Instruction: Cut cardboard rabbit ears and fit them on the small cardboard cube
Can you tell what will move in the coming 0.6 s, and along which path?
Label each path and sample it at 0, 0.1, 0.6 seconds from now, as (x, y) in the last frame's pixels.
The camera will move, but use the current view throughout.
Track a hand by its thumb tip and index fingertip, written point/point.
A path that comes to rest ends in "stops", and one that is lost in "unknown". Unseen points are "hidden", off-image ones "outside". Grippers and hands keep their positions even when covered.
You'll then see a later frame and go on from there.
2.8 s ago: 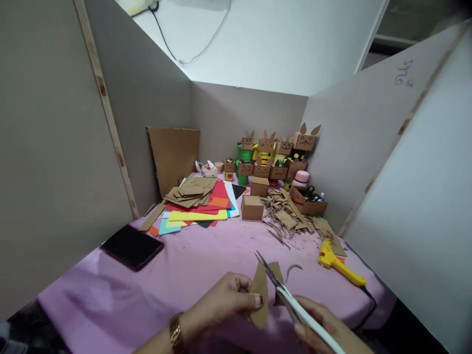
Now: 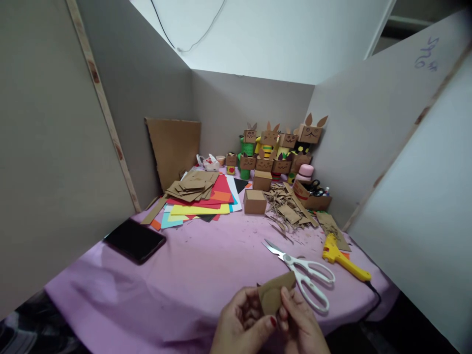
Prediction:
left hand: (277, 318)/(271, 299) (278, 315)/(277, 315) (270, 311)/(270, 327)

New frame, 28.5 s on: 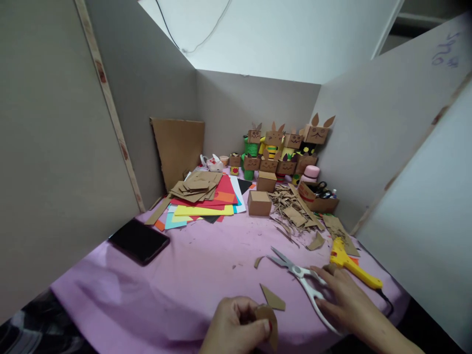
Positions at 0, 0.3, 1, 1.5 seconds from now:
cardboard rabbit ear cutout: (268, 323) (264, 314) (255, 298) (250, 288)
left hand: (275, 327)/(268, 329) (272, 318)/(266, 323) (248, 289)/(254, 296) (247, 287)/(252, 295)
right hand: (320, 294)/(309, 269) (279, 336)/(268, 331) (255, 288)/(250, 293) (273, 283)/(266, 262)

